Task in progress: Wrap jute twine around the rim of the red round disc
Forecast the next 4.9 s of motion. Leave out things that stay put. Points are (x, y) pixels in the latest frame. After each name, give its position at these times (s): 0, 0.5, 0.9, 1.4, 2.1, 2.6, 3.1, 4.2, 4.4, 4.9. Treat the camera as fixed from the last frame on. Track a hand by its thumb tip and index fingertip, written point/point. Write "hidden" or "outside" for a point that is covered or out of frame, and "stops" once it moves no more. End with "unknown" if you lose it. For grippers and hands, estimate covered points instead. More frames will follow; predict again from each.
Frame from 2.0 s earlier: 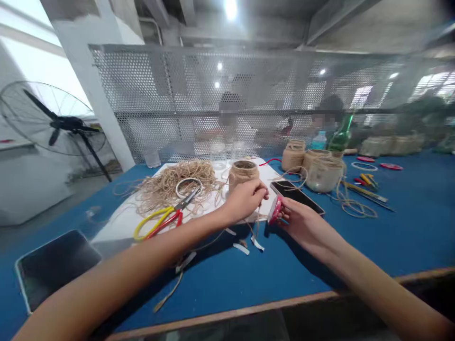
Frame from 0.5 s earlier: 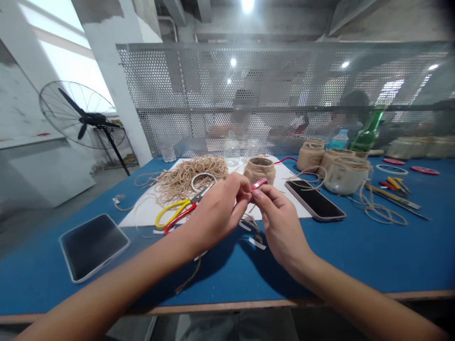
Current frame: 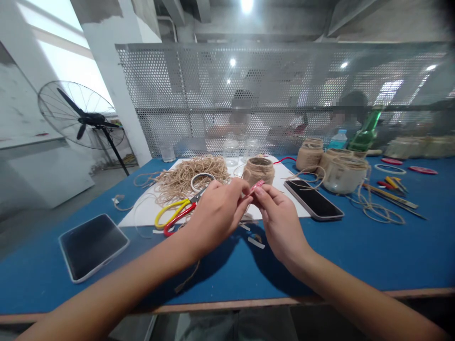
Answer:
red round patterned disc: (257, 188) (256, 189) (255, 190) (255, 191) (257, 189) (258, 188) (265, 181) (286, 180) (284, 181) (288, 183)
jute twine strand: (249, 222) (249, 224) (249, 225) (252, 229) (252, 232) (247, 230) (232, 233) (239, 211) (251, 223) (236, 238)
left hand: (251, 199)/(247, 197) (248, 205)/(252, 200) (246, 206)/(251, 201) (246, 211)/(253, 204) (244, 210)/(251, 204) (241, 208)/(246, 196) (240, 200)/(245, 194) (240, 189)/(247, 207) (256, 197)/(260, 200) (245, 195)/(247, 202)
right hand: (259, 189)/(252, 194) (262, 187)/(259, 193) (261, 187)/(259, 193) (262, 185)/(260, 191) (269, 181)/(267, 184) (272, 180)/(273, 179) (284, 174)/(282, 171) (309, 174)/(310, 169) (307, 174)/(305, 169) (312, 175)/(310, 171)

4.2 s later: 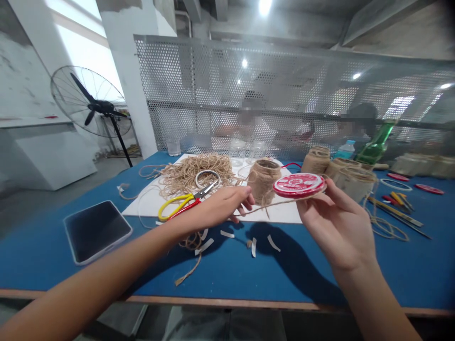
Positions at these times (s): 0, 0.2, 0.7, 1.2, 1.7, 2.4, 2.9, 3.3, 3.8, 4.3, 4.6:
red round patterned disc: (299, 185) (297, 186) (302, 187) (296, 187) (300, 186) (300, 192) (291, 194) (287, 194) (289, 201) stops
jute twine strand: (249, 211) (259, 224) (243, 238) (271, 235) (210, 242) (202, 248) (201, 260) (202, 227) (196, 234) stops
left hand: (252, 189)/(256, 208) (268, 198)/(270, 202) (255, 196)/(255, 203) (288, 209)/(292, 218) (278, 200)/(274, 215) (273, 198)/(274, 208) (270, 192)/(268, 206) (265, 194)/(258, 207) (271, 202)/(269, 216) (264, 200)/(265, 210) (263, 199)/(264, 209)
right hand: (324, 181)/(327, 176) (323, 181)/(322, 175) (328, 182)/(327, 178) (320, 181)/(319, 178) (324, 183)/(324, 178) (326, 189)/(322, 183) (316, 198)/(309, 189) (313, 205)/(306, 197) (307, 207)/(303, 199) (306, 206)/(301, 202) (307, 205)/(300, 202)

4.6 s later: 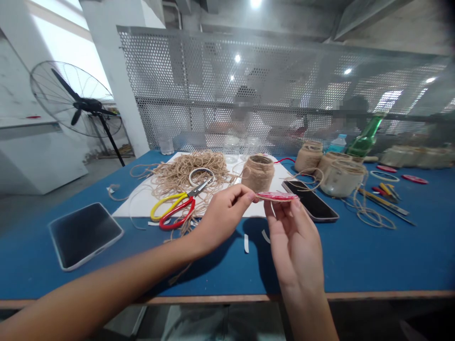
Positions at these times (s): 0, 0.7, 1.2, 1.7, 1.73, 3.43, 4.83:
red round patterned disc: (277, 196) (275, 197) (271, 199) (271, 201) (272, 202) (270, 199) (263, 202)
jute twine strand: (185, 232) (185, 232) (184, 233) (183, 234) (183, 235) hidden (192, 265)
left hand: (253, 194)/(254, 204) (254, 198)/(256, 207) (255, 195)/(254, 210) (254, 198)/(248, 213) (255, 198)/(249, 213) unknown
right hand: (296, 199)/(289, 195) (289, 202)/(286, 197) (286, 204)/(289, 199) (271, 211)/(272, 198) (271, 211)/(271, 199) (280, 196)/(278, 196) (267, 210)/(266, 202)

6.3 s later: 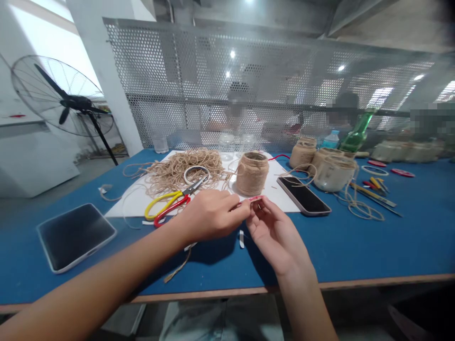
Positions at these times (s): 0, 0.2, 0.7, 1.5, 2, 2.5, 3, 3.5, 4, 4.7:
left hand: (242, 212)/(242, 210) (242, 213)/(246, 207) (243, 214)/(251, 206) (243, 215)/(252, 206) (243, 215)/(248, 207) (243, 214)/(248, 207) (244, 216)/(249, 209) (245, 217)/(249, 209) (241, 214)/(250, 206) (240, 210)/(244, 204)

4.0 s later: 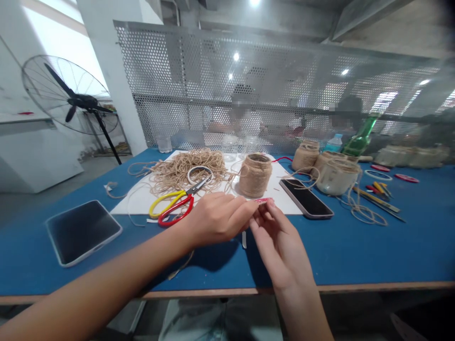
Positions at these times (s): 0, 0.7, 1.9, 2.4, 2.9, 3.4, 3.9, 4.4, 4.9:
jute twine strand: (190, 259) (192, 258) (190, 259) (190, 259) (189, 261) (194, 253) (193, 253) (189, 253) (185, 243)
left hand: (247, 214)/(256, 206) (245, 210)/(249, 204) (248, 214)/(256, 206) (249, 215)/(254, 208) (248, 214)/(246, 214) (245, 210)/(246, 210) (246, 213)/(250, 209) (246, 215)/(247, 210) (245, 207)/(257, 199)
right hand: (268, 202)/(268, 200) (272, 201)/(273, 197) (261, 207)/(264, 195) (263, 204)/(263, 197) (265, 202)/(266, 198) (284, 197)/(281, 190) (280, 202)/(278, 192) (266, 212)/(265, 198) (271, 199)/(268, 197)

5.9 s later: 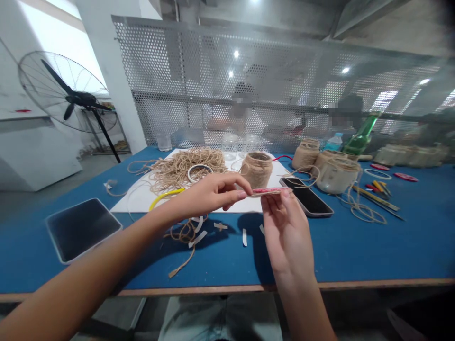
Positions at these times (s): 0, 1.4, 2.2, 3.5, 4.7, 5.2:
jute twine strand: (186, 231) (187, 233) (193, 249) (191, 238) (193, 243) (194, 244)
left hand: (246, 195)/(250, 195) (250, 197)/(246, 196) (259, 200)/(251, 196) (250, 199)/(244, 192) (253, 202)/(251, 201) (253, 203)/(250, 204)
right hand: (286, 191)/(282, 189) (284, 194)/(282, 189) (274, 202)/(274, 187) (288, 195)/(282, 188) (284, 200)/(284, 190) (269, 210)/(277, 189)

